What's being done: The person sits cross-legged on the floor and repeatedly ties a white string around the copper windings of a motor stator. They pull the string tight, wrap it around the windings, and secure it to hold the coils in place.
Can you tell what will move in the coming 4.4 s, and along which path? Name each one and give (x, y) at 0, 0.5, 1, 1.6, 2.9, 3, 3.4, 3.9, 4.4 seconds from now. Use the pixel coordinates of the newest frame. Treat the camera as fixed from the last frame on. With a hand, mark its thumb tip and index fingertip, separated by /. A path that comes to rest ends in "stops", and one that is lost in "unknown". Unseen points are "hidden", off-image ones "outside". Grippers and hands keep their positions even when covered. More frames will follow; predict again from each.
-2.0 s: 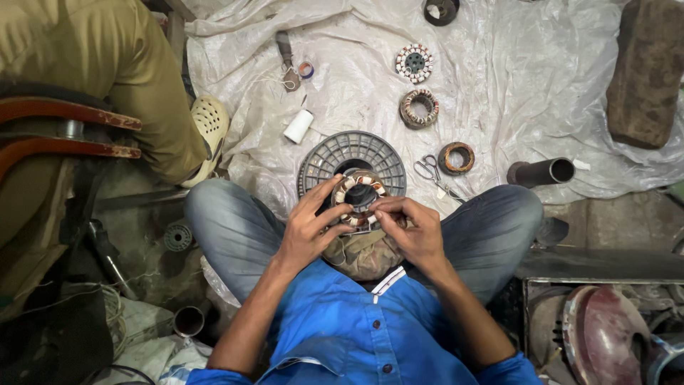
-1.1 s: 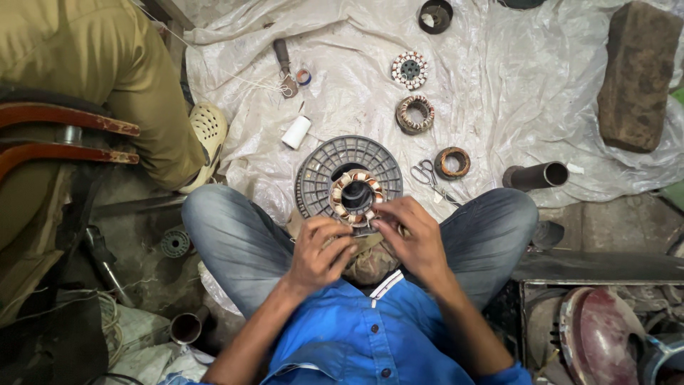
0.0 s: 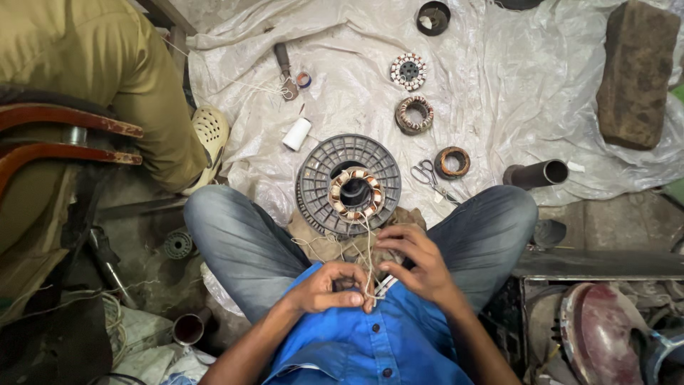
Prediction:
white tying string: (369, 257) (400, 232) (397, 243) (406, 240) (381, 223) (445, 213) (454, 223) (453, 227) (453, 218)
left hand: (360, 301)/(363, 297) (357, 300)/(374, 298) (391, 253)/(398, 243) (394, 257)/(396, 232) (353, 264)/(362, 261) (353, 266)/(360, 261) (359, 270)/(366, 264) (356, 270)/(364, 263) (353, 271)/(360, 261)
right hand: (382, 267)/(382, 245) (463, 236)/(457, 231) (441, 266)/(432, 264) (474, 264)/(467, 257) (457, 233)/(458, 227) (548, 214)/(551, 215) (383, 243)/(386, 228) (375, 236)/(379, 224) (525, 212)/(539, 214)

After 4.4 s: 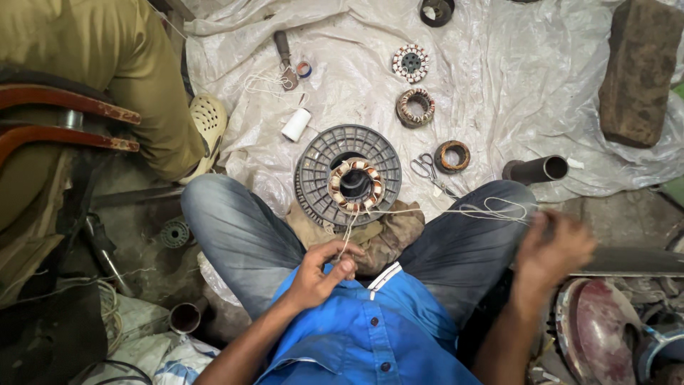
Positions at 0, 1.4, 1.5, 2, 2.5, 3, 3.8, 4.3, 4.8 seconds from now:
white tying string: (454, 212) (459, 200) (458, 200) (453, 199) (450, 199) (450, 199) (425, 288) (452, 269) (453, 271)
left hand: (352, 264)/(360, 255) (349, 183)/(351, 167) (355, 199)/(357, 187) (348, 214)/(349, 199) (351, 208)/(346, 199) (353, 208)/(351, 196) (352, 208)/(352, 199) (349, 216)/(353, 198) (348, 215)/(354, 199)
right hand: (528, 206)/(542, 208) (364, 218)/(365, 213) (365, 219)/(366, 214) (362, 224)/(365, 219) (360, 190)/(366, 187) (373, 194)/(380, 187) (448, 265)/(449, 248) (357, 237)/(360, 228) (351, 251)/(350, 244)

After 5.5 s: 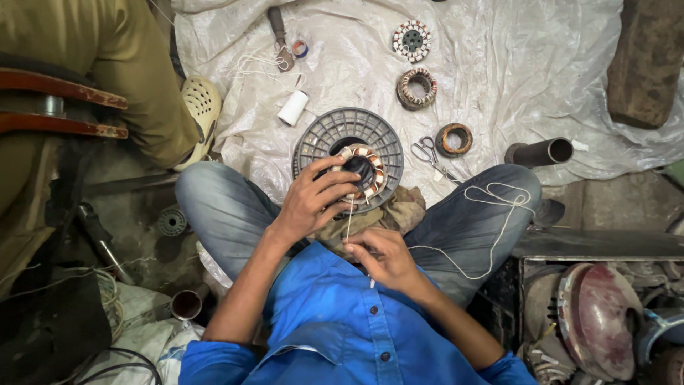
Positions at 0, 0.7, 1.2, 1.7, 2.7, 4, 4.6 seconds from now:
white tying string: (454, 264) (488, 252) (423, 203) (378, 228) (343, 193) (370, 202) (354, 233)
left hand: (349, 206)/(355, 189) (369, 264)/(369, 231) (322, 249)/(318, 240) (311, 235)/(315, 234) (307, 218)/(292, 195) (243, 199)/(240, 191) (318, 252)/(321, 233)
right hand: (348, 248)/(347, 243) (409, 252)/(410, 245) (472, 189)/(475, 183) (402, 232)/(406, 222) (391, 232)/(393, 223) (509, 213)/(497, 207) (478, 206)/(473, 191)

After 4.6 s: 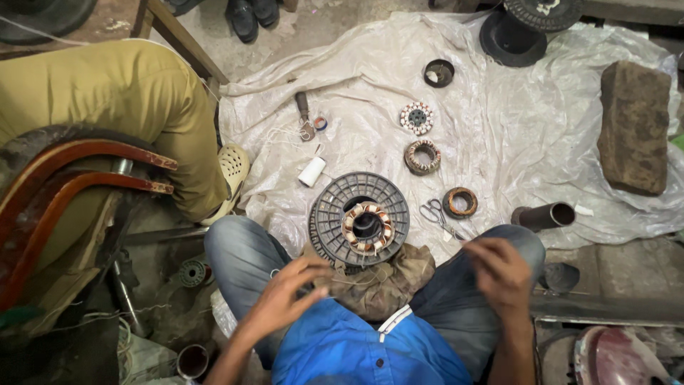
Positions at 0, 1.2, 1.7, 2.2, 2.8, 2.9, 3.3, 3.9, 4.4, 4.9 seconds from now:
white tying string: (358, 280) (287, 277) (354, 276) (362, 271) (364, 271) (363, 270) (293, 272) (344, 274) (411, 253) (454, 258)
left hand: (324, 297)/(328, 279) (357, 257)/(354, 251) (355, 261)/(350, 237) (356, 261)/(352, 243) (355, 257)/(352, 232) (356, 257)/(357, 240) (364, 273)/(363, 266) (376, 314)/(384, 305) (343, 275)/(356, 272) (346, 273)/(361, 275)
right hand: (470, 257)/(463, 242) (379, 257)/(384, 252) (386, 241)/(388, 240) (385, 242)/(388, 242) (372, 237)/(372, 229) (369, 236)/(369, 228) (378, 245)/(379, 230) (388, 310)/(393, 300) (505, 248)/(499, 249) (394, 270)/(396, 253)

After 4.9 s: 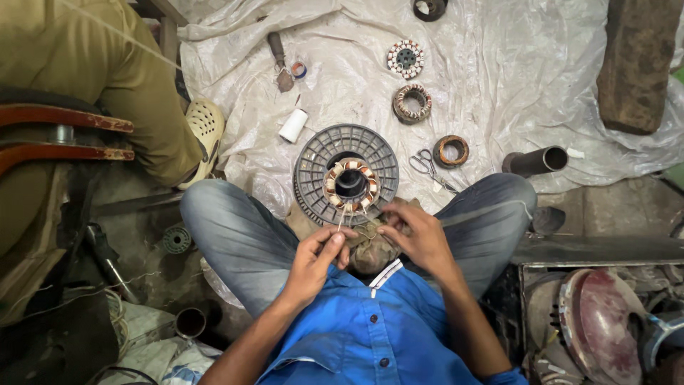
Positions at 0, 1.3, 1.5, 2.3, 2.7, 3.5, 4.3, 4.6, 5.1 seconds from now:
white tying string: (454, 216) (491, 221) (488, 219) (481, 217) (365, 189) (359, 196) (357, 199) (357, 200) (354, 191)
left hand: (340, 238)/(356, 239) (347, 247)/(361, 247) (344, 254)/(358, 251) (348, 187)/(356, 176) (347, 171)/(349, 153) (347, 214)/(349, 202) (349, 217)/(352, 205) stops
right hand: (390, 230)/(393, 212) (406, 220)/(418, 202) (401, 223)/(410, 218) (357, 228)/(358, 221) (363, 224)/(367, 221) (360, 229)/(366, 226) (360, 231)/(366, 229) (358, 234)/(365, 232) (364, 196)/(366, 192)

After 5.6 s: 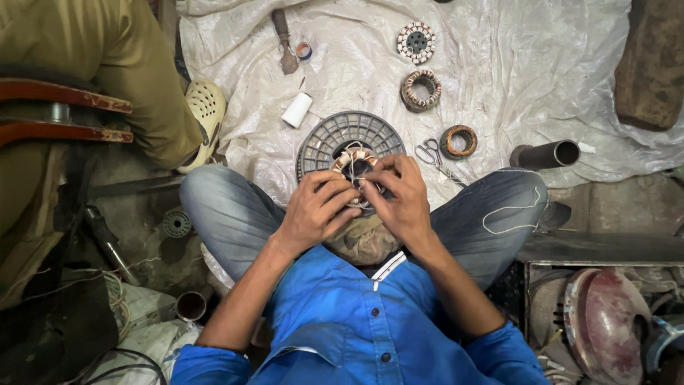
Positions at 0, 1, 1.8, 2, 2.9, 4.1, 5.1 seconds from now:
white tying string: (355, 181) (466, 210) (458, 222) (452, 231) (452, 224) (396, 233) (359, 198)
left hand: (357, 210)/(354, 194) (354, 206)/(352, 196) (353, 212)/(355, 195) (351, 212)/(354, 195) (347, 220)/(359, 203) (323, 274)/(324, 270) (281, 223)/(255, 200)
right hand: (366, 186)/(369, 176) (615, 220)/(615, 224) (368, 235)/(363, 235) (365, 251)/(359, 247) (350, 263)/(352, 255) (451, 207)/(457, 203) (391, 241)/(396, 233)

